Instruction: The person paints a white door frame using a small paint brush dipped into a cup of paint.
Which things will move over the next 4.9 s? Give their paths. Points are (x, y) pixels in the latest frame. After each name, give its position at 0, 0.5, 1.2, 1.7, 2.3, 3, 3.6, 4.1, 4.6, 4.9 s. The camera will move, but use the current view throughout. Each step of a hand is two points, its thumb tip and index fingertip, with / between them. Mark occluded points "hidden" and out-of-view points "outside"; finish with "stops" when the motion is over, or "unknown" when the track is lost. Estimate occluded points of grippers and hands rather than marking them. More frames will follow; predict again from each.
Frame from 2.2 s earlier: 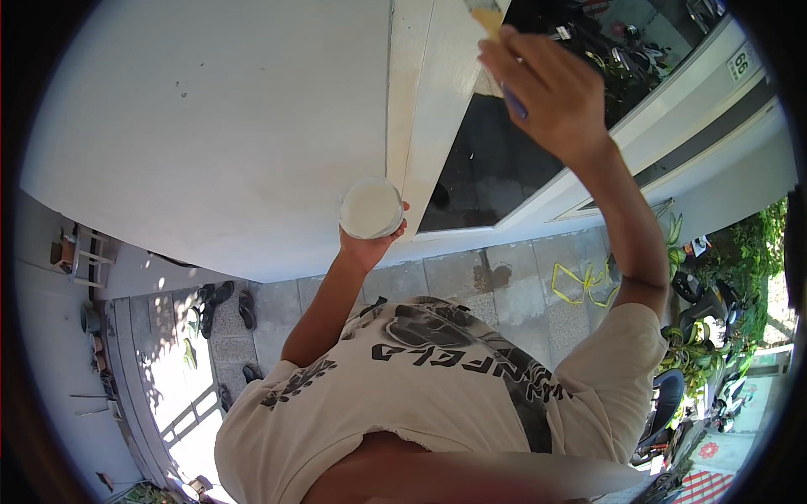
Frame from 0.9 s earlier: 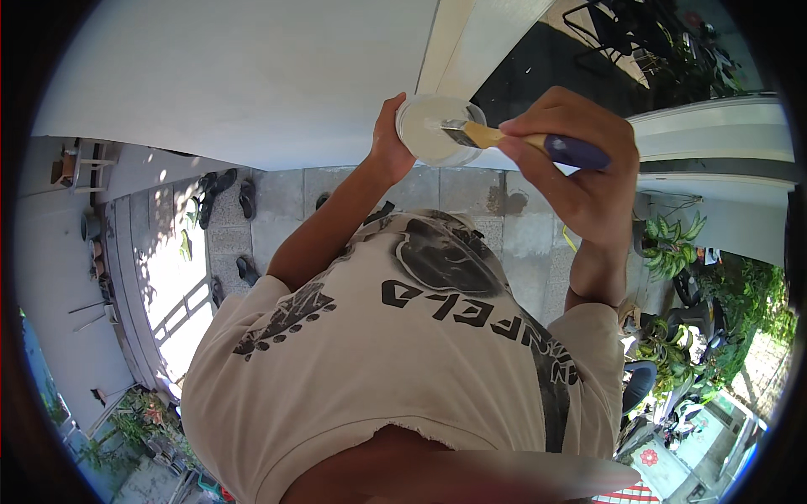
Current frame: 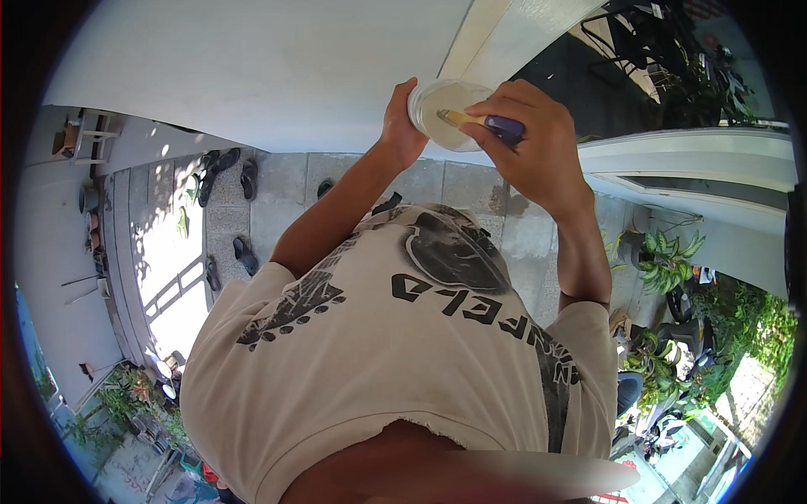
small paint brush with wooden and purple handle: (472, 120) (471, 128) (473, 120) (479, 111) (635, 76) (698, 48) (715, 51) (638, 58) (634, 53) (632, 63)
plastic cup of white paint: (451, 113) (447, 103) (448, 98) (438, 97) (452, 96) (446, 99) (434, 92) (427, 90) (427, 95) (416, 92)
left hand: (411, 78)/(455, 84) (400, 76)/(436, 78) (398, 67)/(440, 71) (397, 66)/(437, 69) (415, 74)/(454, 80) (417, 80)/(451, 87) (403, 76)/(440, 81) (398, 75)/(436, 79) (397, 78)/(435, 84) (388, 77)/(426, 82)
right hand: (472, 129)/(478, 116) (471, 145)/(473, 126) (472, 124)/(483, 113) (479, 117)/(489, 107) (658, 95)/(657, 90) (698, 67)/(707, 70) (694, 57)/(723, 63) (630, 75)/(648, 65) (626, 68)/(645, 67) (625, 70)/(638, 63)

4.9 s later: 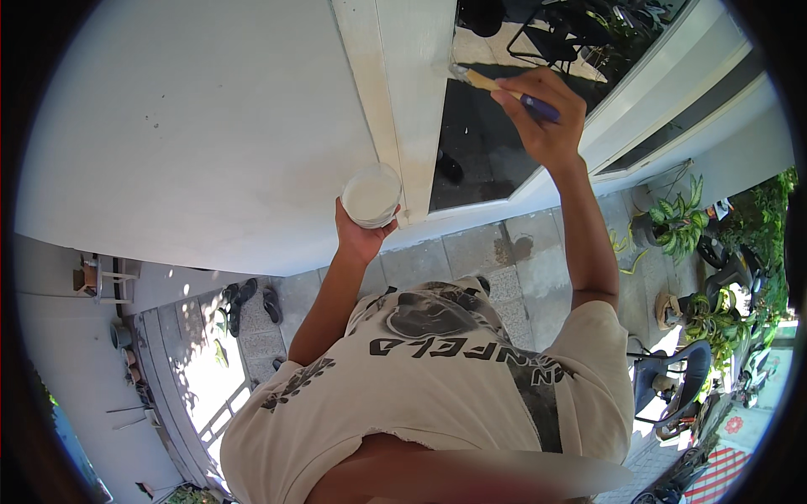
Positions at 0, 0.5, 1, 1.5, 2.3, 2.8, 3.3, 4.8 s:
small paint brush with wooden and purple handle: (497, 87) (481, 126) (516, 22) (446, 162) (458, 121) outside (526, 39) outside
right hand: (495, 97)/(501, 83) (484, 137)/(492, 125) (514, 49)/(518, 31) (448, 177)/(447, 170) (465, 140)/(465, 131) outside (533, 62)/(545, 46) (556, 18)/(562, 15)

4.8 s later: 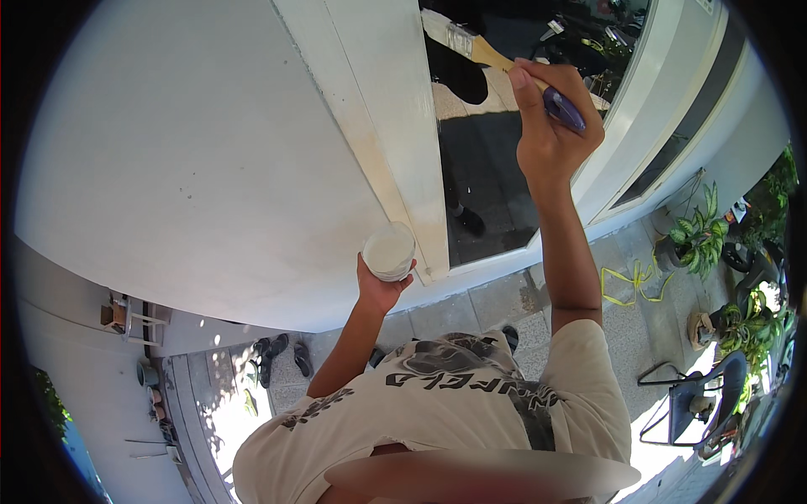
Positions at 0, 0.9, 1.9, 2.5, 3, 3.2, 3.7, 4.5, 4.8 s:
small paint brush with wooden and purple handle: (497, 60) (480, 163) (446, 96) (443, 221) (430, 176) (435, 228) (433, 115) (397, 120) (417, 205)
right hand: (508, 76)/(513, 72) (484, 167)/(488, 155) (455, 129)/(450, 115) (450, 232)/(447, 227) (446, 208)/(429, 197) (446, 249)/(436, 241) (418, 115)/(415, 102) (413, 154)/(400, 145) (425, 218)/(420, 211)

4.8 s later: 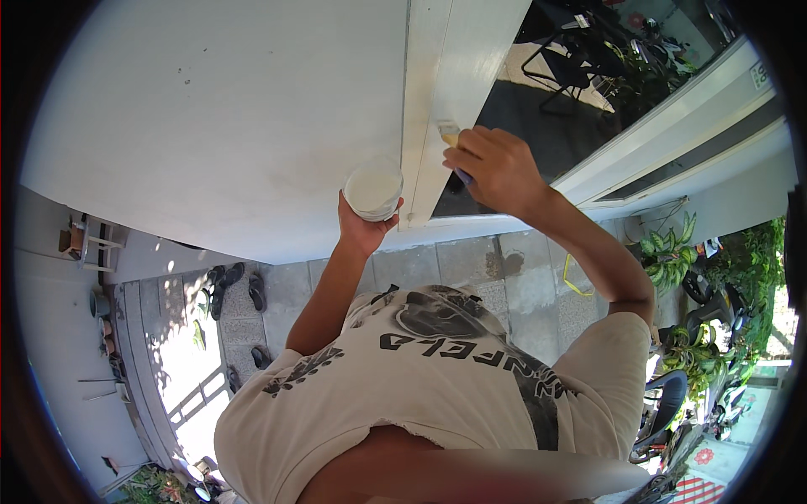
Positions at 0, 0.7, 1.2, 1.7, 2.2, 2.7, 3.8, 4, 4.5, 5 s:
small paint brush with wooden and purple handle: (454, 144) (452, 136) (454, 117) (484, 80) (451, 162) (457, 166) (493, 174) (528, 180) (426, 201) (418, 203)
plastic cup of white paint: (373, 189) (374, 187) (376, 187) (372, 187) (370, 188) (375, 190) (387, 192) (405, 199) (417, 207) (413, 204)
left hand: (346, 183)/(380, 176) (345, 182)/(380, 175) (348, 182)/(382, 174) (343, 183)/(378, 175) (346, 183)/(378, 177) (348, 183)/(382, 177) (355, 184)/(386, 176) (367, 182)/(399, 177) (384, 183)/(421, 181) (381, 181)/(418, 179)
right hand: (457, 160)/(457, 151) (455, 153)/(454, 142) (458, 145)/(446, 135) (475, 112)/(472, 100) (454, 181)/(450, 175) (461, 189)/(452, 182) (497, 182)/(501, 178) (550, 173)/(552, 169) (421, 206)/(429, 190) (412, 211)/(418, 198)

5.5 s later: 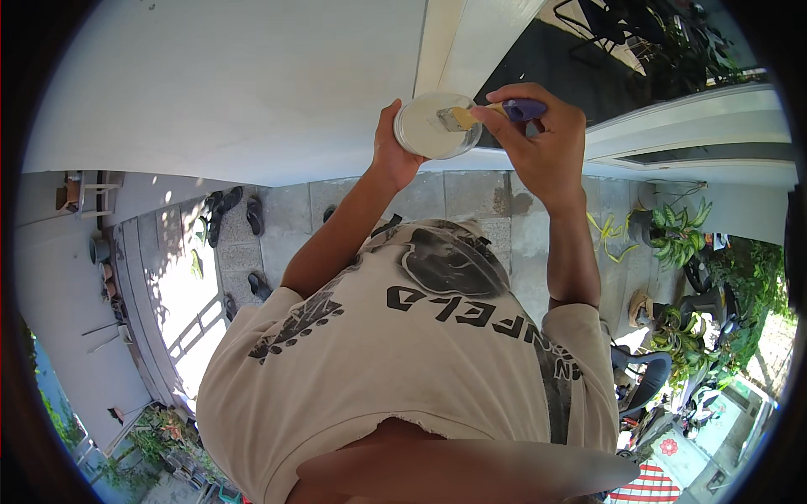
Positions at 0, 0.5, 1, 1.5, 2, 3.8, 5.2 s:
small paint brush with wooden and purple handle: (477, 116) (475, 129) (486, 136) (583, 61) (572, 69) (522, 98) (507, 101)
plastic cup of white paint: (436, 125) (427, 126) (427, 125) (415, 123) (395, 125) stops
left hand: (393, 100)/(434, 101) (398, 104)/(434, 106) (397, 106)/(432, 109) (388, 108)/(426, 113) (370, 111)/(406, 113) (376, 113)/(411, 118) (381, 113)/(413, 120)
right hand: (476, 115)/(489, 102) (473, 133)/(487, 127) (486, 142)/(499, 130) (605, 81)/(606, 77) (583, 82)/(591, 79) (524, 108)/(529, 107) (512, 112)/(515, 109)

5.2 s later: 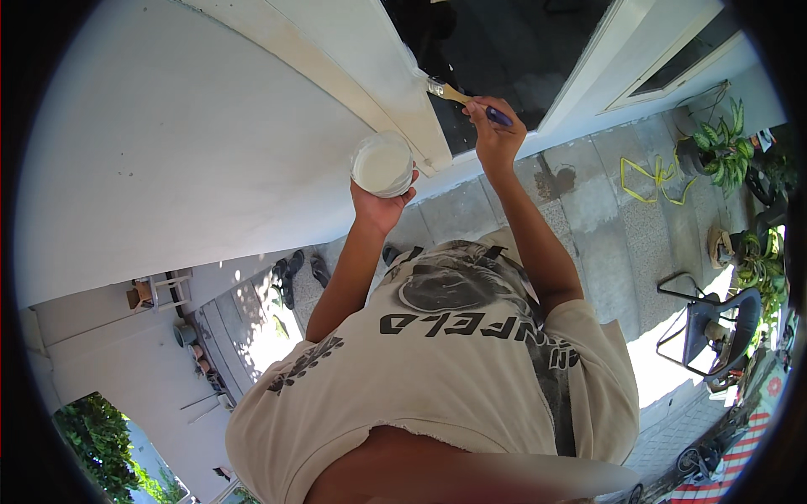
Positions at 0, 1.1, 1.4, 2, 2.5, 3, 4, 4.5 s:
small paint brush with wooden and purple handle: (460, 98) (455, 5) (454, 67) outside (440, 13) outside (403, 47) (367, 6)
left hand: (360, 160)/(393, 153) (353, 162)/(389, 150) (355, 162)/(387, 151) (351, 161)/(382, 149) (344, 164)/(376, 150) (350, 163)/(380, 151) stops
right hand: (470, 106)/(472, 101) (463, 31)/(469, 14) (466, 82)/(471, 67) outside (464, 19)/(452, 4) outside (427, 64)/(420, 55) (406, 44)/(383, 33)

